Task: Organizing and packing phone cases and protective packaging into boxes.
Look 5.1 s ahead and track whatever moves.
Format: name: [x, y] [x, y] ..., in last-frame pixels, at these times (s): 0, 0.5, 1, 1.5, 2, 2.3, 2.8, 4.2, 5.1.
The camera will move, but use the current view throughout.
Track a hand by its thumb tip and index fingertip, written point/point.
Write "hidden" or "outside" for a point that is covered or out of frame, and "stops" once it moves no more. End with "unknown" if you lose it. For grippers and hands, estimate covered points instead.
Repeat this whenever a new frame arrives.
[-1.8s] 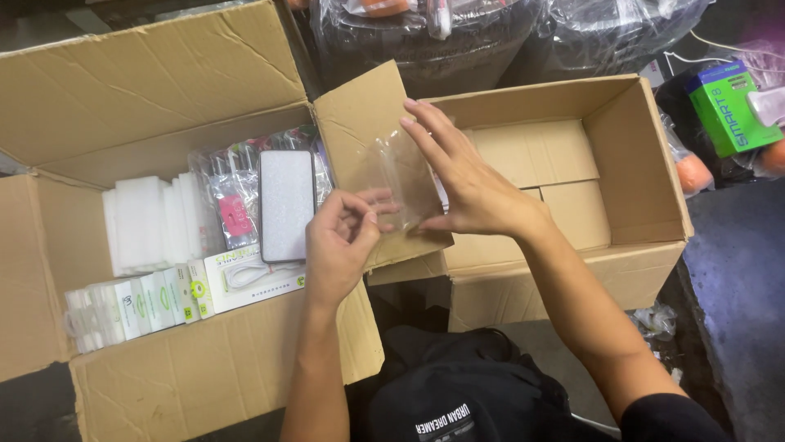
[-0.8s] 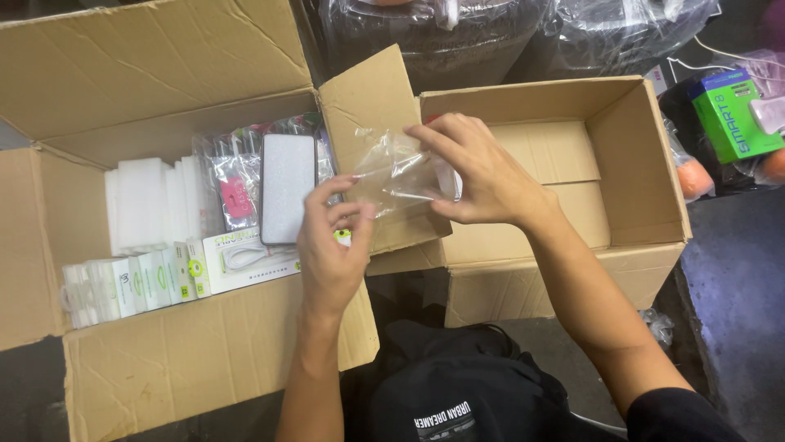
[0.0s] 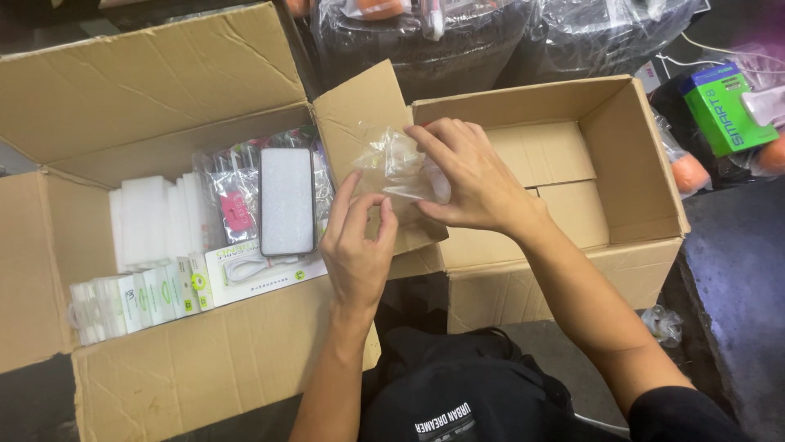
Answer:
clear plastic bag with green header: [405, 166] [410, 182] [426, 188] [417, 195] [409, 197] [411, 193] [409, 200] [403, 201] [411, 191]
left hand: [386, 202]/[378, 197] [406, 233]/[389, 187] [394, 225]/[398, 210] [382, 231]/[382, 207] [381, 202]/[373, 200] [379, 202]/[374, 201] [362, 193]/[356, 194] [338, 194]/[334, 192] [346, 163]/[338, 153]
right hand: [421, 206]/[410, 126] [445, 204]/[407, 136] [453, 197]/[415, 139] [451, 195]/[414, 143] [433, 207]/[406, 156] [417, 225]/[401, 148] [440, 218]/[396, 147] [419, 230]/[394, 136] [434, 235]/[413, 136]

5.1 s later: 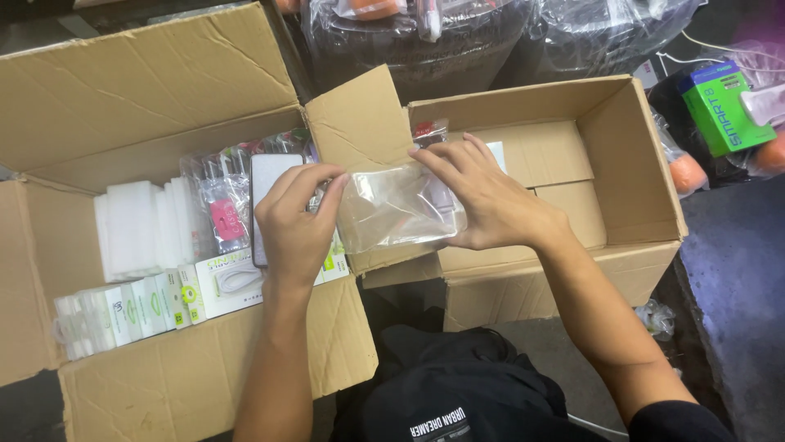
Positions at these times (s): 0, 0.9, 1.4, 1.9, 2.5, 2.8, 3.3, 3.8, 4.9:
clear plastic bag with green header: [411, 206] [399, 188] [389, 183] [380, 184] [388, 191] [397, 199] [391, 206] [388, 203] [392, 151]
black phone case with white foam insert: [270, 203] [278, 202] [279, 202] [254, 201] [275, 227] [290, 235] [304, 223] [324, 204] [369, 145]
left hand: [344, 178]/[335, 169] [314, 235]/[259, 199] [298, 231]/[257, 197] [246, 229]/[245, 203] [267, 239]/[267, 198] [275, 238]/[286, 202] [292, 228]/[300, 194] [312, 192]/[297, 161] [314, 174]/[297, 154]
right hand: [434, 249]/[413, 149] [411, 237]/[407, 143] [395, 225]/[401, 135] [399, 227]/[386, 133] [394, 215]/[390, 130] [405, 204]/[394, 127] [390, 259]/[377, 151] [391, 238]/[369, 157] [383, 192]/[396, 109]

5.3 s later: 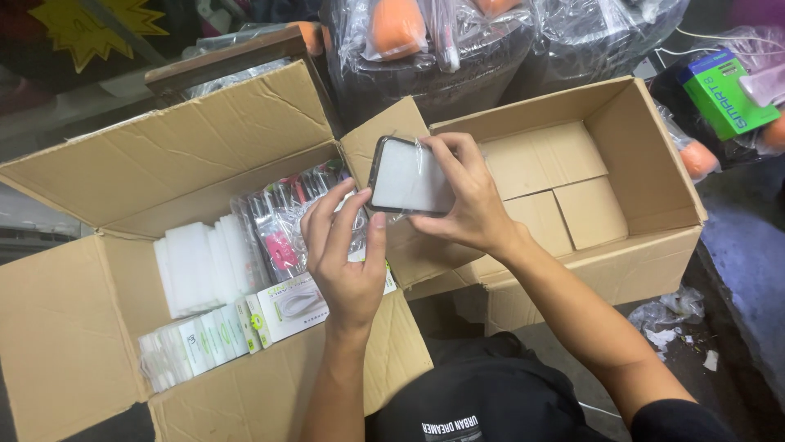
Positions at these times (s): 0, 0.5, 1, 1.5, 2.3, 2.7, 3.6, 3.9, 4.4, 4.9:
clear plastic bag with green header: [423, 178] [424, 179] [430, 184] [436, 175] [432, 208] [434, 201] [385, 245] [388, 256] [393, 264] [403, 269]
black phone case with white foam insert: [417, 177] [423, 181] [427, 187] [429, 183] [430, 205] [434, 202] [384, 239] [386, 248] [388, 251] [397, 256]
left hand: [379, 215]/[365, 193] [396, 220]/[388, 198] [381, 196]/[374, 187] [380, 189]/[377, 185] [359, 186]/[362, 181] [391, 218]/[375, 177] [346, 179]/[345, 167] [350, 184]/[349, 175] [341, 194]/[346, 182] [339, 207]/[358, 199]
right hand: [414, 215]/[425, 138] [412, 219]/[423, 138] [414, 223]/[418, 143] [413, 223]/[405, 176] [409, 198]/[409, 158] [420, 184]/[434, 153] [393, 171]/[397, 163] [395, 171]/[389, 162] [415, 175]/[405, 168] [427, 175]/[414, 180]

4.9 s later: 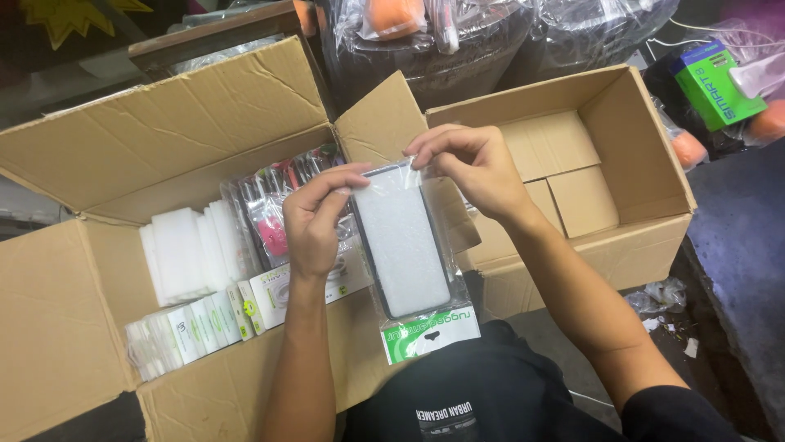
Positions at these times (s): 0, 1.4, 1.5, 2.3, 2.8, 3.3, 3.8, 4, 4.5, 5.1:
clear plastic bag with green header: [407, 255] [400, 232] [399, 234] [423, 205] [441, 204] [491, 151] [503, 106] [499, 105] [446, 156] [448, 160]
black phone case with white foam insert: [401, 242] [399, 225] [398, 227] [422, 197] [442, 196] [493, 143] [508, 111] [502, 116] [447, 160] [450, 165]
left hand: [342, 192]/[362, 183] [389, 184]/[360, 149] [391, 182]/[361, 148] [374, 150]/[376, 137] [381, 142]/[393, 141] [460, 126]/[455, 107] [469, 175]/[499, 160] [463, 170]/[485, 152] [430, 189]/[436, 170] [429, 192]/[434, 173]
right hand: [433, 159]/[420, 164] [401, 187]/[397, 164] [404, 187]/[399, 164] [443, 153]/[429, 130] [475, 134]/[453, 136] [540, 114]/[538, 90] [522, 155]/[500, 140] [503, 160]/[490, 140] [463, 180]/[466, 170] [459, 190]/[467, 153]

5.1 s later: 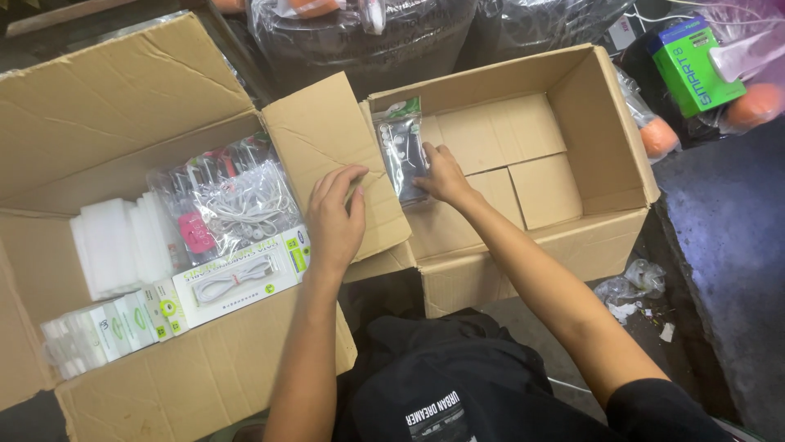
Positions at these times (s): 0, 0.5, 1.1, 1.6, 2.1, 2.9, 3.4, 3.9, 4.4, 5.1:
clear plastic bag with green header: [402, 151] [401, 151] [398, 144] [378, 142] stops
clear phone case in bag with pink tab: hidden hidden hidden hidden hidden hidden hidden hidden [172, 215] [76, 204]
left hand: [358, 190]/[361, 170] [359, 188]/[363, 168] [362, 192]/[367, 173] [353, 187]/[359, 169] [253, 187]/[267, 192] [188, 225]/[179, 226] [201, 220]/[180, 221] [200, 220]/[188, 220] [185, 223]/[165, 218] [60, 222]/[44, 222]
right hand: [416, 182]/[424, 144] [419, 183]/[418, 135] [420, 200]/[392, 160] [398, 151]/[387, 136] [302, 199]/[288, 182] [242, 232]/[237, 215] [239, 234]/[233, 214] stops

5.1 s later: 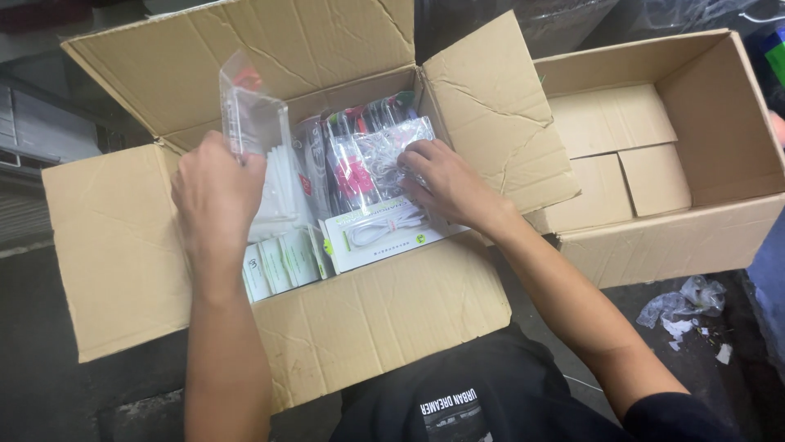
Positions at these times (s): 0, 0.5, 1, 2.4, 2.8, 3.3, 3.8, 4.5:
clear phone case in bag with pink tab: [260, 141] [372, 162] [380, 164] [388, 172] [394, 167] [416, 158] [459, 147] [499, 123]
white foam sheet: hidden hidden hidden [296, 188] [296, 187] [321, 164] [425, 151] [502, 132]
left hand: [248, 156]/[229, 155] [358, 166]/[354, 139] [361, 146]/[371, 139] [315, 193]/[299, 191] [295, 190]/[269, 166] [309, 158]/[293, 147] [416, 185]/[387, 152] [501, 167]/[483, 145]
right hand: [404, 185]/[401, 163] [415, 158]/[400, 150] [408, 152]/[407, 145] [412, 159]/[413, 150] [416, 159]/[417, 150] [434, 149]/[431, 143] [481, 154]/[467, 140] [530, 144]/[517, 119]

